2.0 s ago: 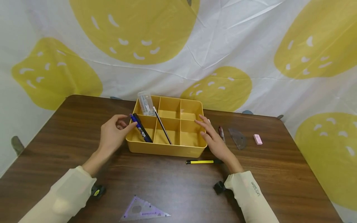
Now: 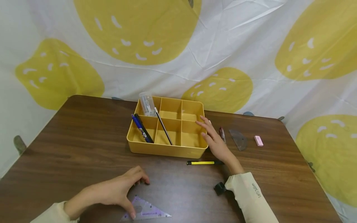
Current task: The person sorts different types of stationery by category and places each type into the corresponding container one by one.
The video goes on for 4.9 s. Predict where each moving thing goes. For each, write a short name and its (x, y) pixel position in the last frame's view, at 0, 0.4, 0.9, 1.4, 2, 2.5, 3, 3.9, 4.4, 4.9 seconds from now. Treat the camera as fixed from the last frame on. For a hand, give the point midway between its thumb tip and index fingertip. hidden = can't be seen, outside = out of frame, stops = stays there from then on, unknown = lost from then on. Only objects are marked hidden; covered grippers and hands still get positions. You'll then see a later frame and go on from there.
clear purple set square: (143, 210) (144, 210) (150, 202) (151, 199) (153, 192) (153, 190) (153, 190) (154, 185) stops
left hand: (148, 194) (149, 198) (151, 193) (150, 193) (151, 186) (151, 187) (151, 185) (152, 182) (154, 180) (154, 179)

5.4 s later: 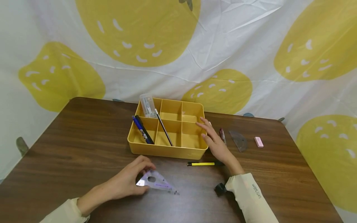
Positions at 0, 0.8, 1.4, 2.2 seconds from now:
clear purple set square: (156, 181) (157, 173) (158, 168) (160, 152)
left hand: (155, 174) (156, 167) (157, 160) (158, 146)

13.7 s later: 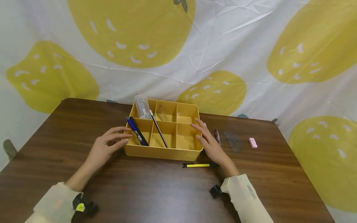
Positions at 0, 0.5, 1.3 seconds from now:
right hand: (195, 129) (197, 127) (208, 125)

